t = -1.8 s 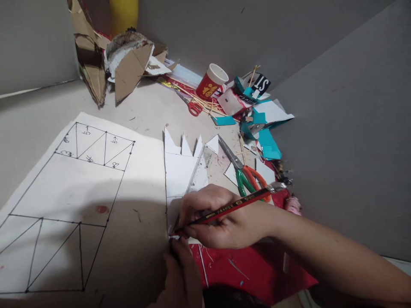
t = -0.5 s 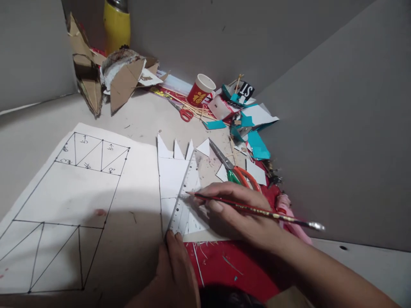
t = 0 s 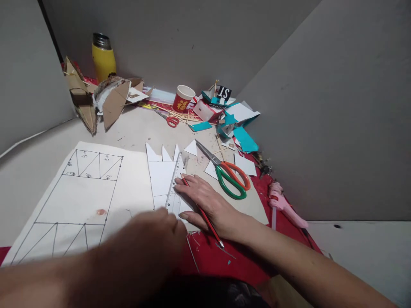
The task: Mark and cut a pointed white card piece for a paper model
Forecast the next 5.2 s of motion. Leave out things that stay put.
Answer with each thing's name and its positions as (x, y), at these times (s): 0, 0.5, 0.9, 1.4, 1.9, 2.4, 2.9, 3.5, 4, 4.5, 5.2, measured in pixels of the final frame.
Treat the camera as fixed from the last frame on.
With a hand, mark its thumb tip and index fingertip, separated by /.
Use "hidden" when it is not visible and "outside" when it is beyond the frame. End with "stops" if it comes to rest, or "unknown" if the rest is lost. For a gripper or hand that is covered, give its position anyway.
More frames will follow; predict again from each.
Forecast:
red and black pencil: (203, 213) (203, 213) (203, 213) (195, 218) (195, 217) (195, 217) (195, 217) (196, 217) (194, 214) (232, 240) (213, 216)
clear plastic ruler: (175, 188) (174, 194) (173, 194) (171, 195) (171, 195) (170, 195) (170, 195) (171, 195) (173, 196) stops
pointed white card piece: (167, 182) (168, 191) (170, 191) (168, 191) (167, 191) (167, 191) (166, 191) (167, 193) (170, 193) stops
left hand: (172, 234)/(174, 235) (162, 202)/(175, 187) (162, 202)/(178, 182) (161, 203)/(178, 181) (160, 201)/(177, 181) (159, 198)/(178, 182) (159, 198)/(178, 182) (165, 190)/(177, 173) (174, 193)/(185, 169) stops
right hand: (183, 214)/(175, 189) (184, 215)/(175, 191) (185, 214)/(175, 192) (172, 231)/(171, 192) (172, 233)/(171, 193) (172, 233)/(172, 193) (171, 232)/(172, 193) (171, 232)/(173, 190) (171, 232)/(174, 184) (189, 217)/(173, 209) (179, 199)/(179, 210)

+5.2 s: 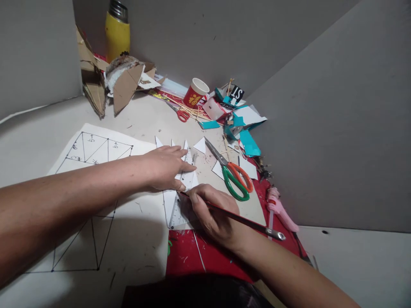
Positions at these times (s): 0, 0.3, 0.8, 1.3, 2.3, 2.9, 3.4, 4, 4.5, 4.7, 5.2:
red and black pencil: (232, 216) (231, 212) (230, 209) (230, 212) (277, 233) (238, 248) (228, 222) (254, 238) (284, 257) (295, 253) (275, 245)
clear plastic ruler: (182, 190) (181, 190) (182, 190) (181, 191) (182, 193) (181, 192) (185, 188) (189, 180) (188, 171) (198, 186) (206, 181)
left hand: (182, 190)/(193, 168) (182, 189)/(193, 168) (180, 188)/(193, 169) (182, 190)/(193, 169) (183, 191)/(193, 168) (185, 189)/(192, 168) (189, 187)/(181, 166) (187, 183)/(167, 168) (187, 172)/(177, 170) (198, 178)/(188, 184) (200, 174)/(203, 174)
right hand: (194, 195)/(192, 206) (191, 193)/(194, 208) (191, 192)/(196, 208) (189, 196)/(198, 213) (216, 208)/(203, 213) (200, 214)/(188, 202) (209, 204)/(201, 189) (226, 222)/(232, 193) (250, 231)/(248, 203) (257, 226)/(255, 199) (245, 220)/(243, 197)

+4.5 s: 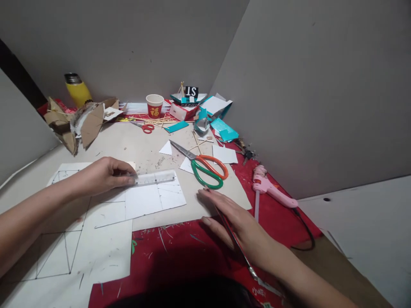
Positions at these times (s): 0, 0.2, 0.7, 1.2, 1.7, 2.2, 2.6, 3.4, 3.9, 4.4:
red and black pencil: (232, 237) (237, 230) (222, 226) (216, 218) (213, 222) (213, 221) (213, 220) (208, 219) (212, 219) (209, 206)
clear plastic ruler: (143, 180) (150, 190) (158, 184) (160, 185) (160, 185) (159, 184) (159, 184) (160, 185) (157, 185) (155, 187)
left hand: (136, 181)/(136, 181) (142, 184)/(144, 190) (152, 179)/(162, 177) (155, 187)/(167, 185) (155, 186)/(167, 185) (154, 186)/(168, 184) (154, 186)/(168, 184) (159, 186)/(166, 184) stops
right hand: (204, 219)/(197, 193) (208, 212)/(200, 188) (201, 210)/(190, 189) (199, 206)/(186, 188) (196, 208)/(184, 195) (196, 208)/(184, 194) (195, 208)/(184, 196) (189, 206)/(182, 197) (196, 207)/(184, 193) (176, 198)/(168, 198)

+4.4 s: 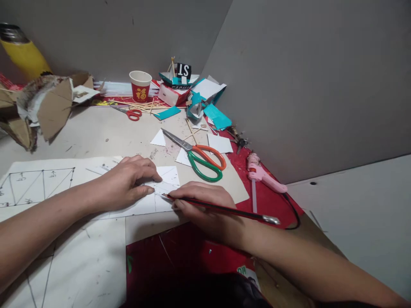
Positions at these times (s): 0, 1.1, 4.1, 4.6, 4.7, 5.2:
red and black pencil: (222, 209) (198, 224) (242, 252) (255, 242) (256, 237) (231, 186)
clear plastic ruler: (149, 187) (146, 189) (150, 185) (150, 192) (145, 196) (117, 225)
left hand: (154, 188)/(161, 183) (155, 189)/(160, 184) (161, 192)/(159, 186) (150, 195)/(151, 186) (143, 200)/(145, 195) (149, 194)/(160, 180)
right hand: (178, 201)/(169, 202) (165, 204)/(159, 210) (200, 220)/(191, 218) (215, 211)/(203, 202) (215, 210)/(203, 197) (188, 195)/(184, 194)

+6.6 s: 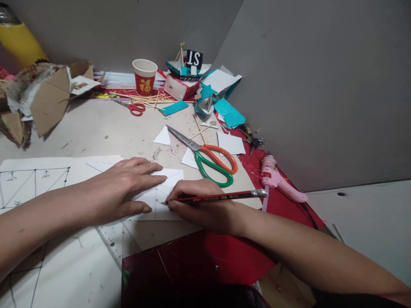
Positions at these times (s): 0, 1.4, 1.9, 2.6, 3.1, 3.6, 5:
red and black pencil: (215, 198) (223, 188) (251, 168) (263, 182) (238, 173) (223, 191) (226, 216)
clear plastic ruler: (111, 238) (111, 238) (111, 238) (111, 238) (89, 208) (156, 234) (171, 186)
pointed white card piece: (136, 198) (139, 197) (154, 171) (168, 138) (162, 149) (154, 169) (154, 169)
left hand: (149, 204)/(168, 182) (145, 213)/(164, 169) (123, 132)/(112, 78) (159, 172)/(163, 165) (127, 247)/(136, 249) (135, 228)/(136, 242) (150, 170)/(156, 168)
right hand: (173, 205)/(173, 210) (185, 173)/(182, 158) (195, 162)/(196, 160) (196, 167)/(196, 169) (186, 166)/(191, 166) (191, 168)/(191, 171) (189, 195)/(180, 172)

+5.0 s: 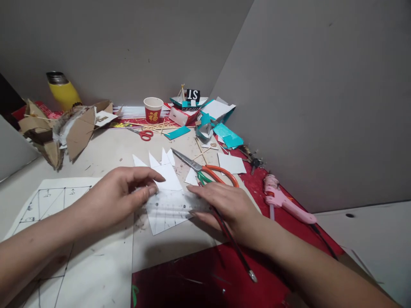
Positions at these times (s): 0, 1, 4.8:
red and black pencil: (226, 233) (229, 227) (197, 210)
clear plastic ruler: (177, 204) (179, 223) (157, 210)
left hand: (160, 189)/(165, 187) (164, 240)/(181, 225) unknown
right hand: (193, 212)/(185, 191) (198, 221)/(184, 200) (180, 201)/(169, 191)

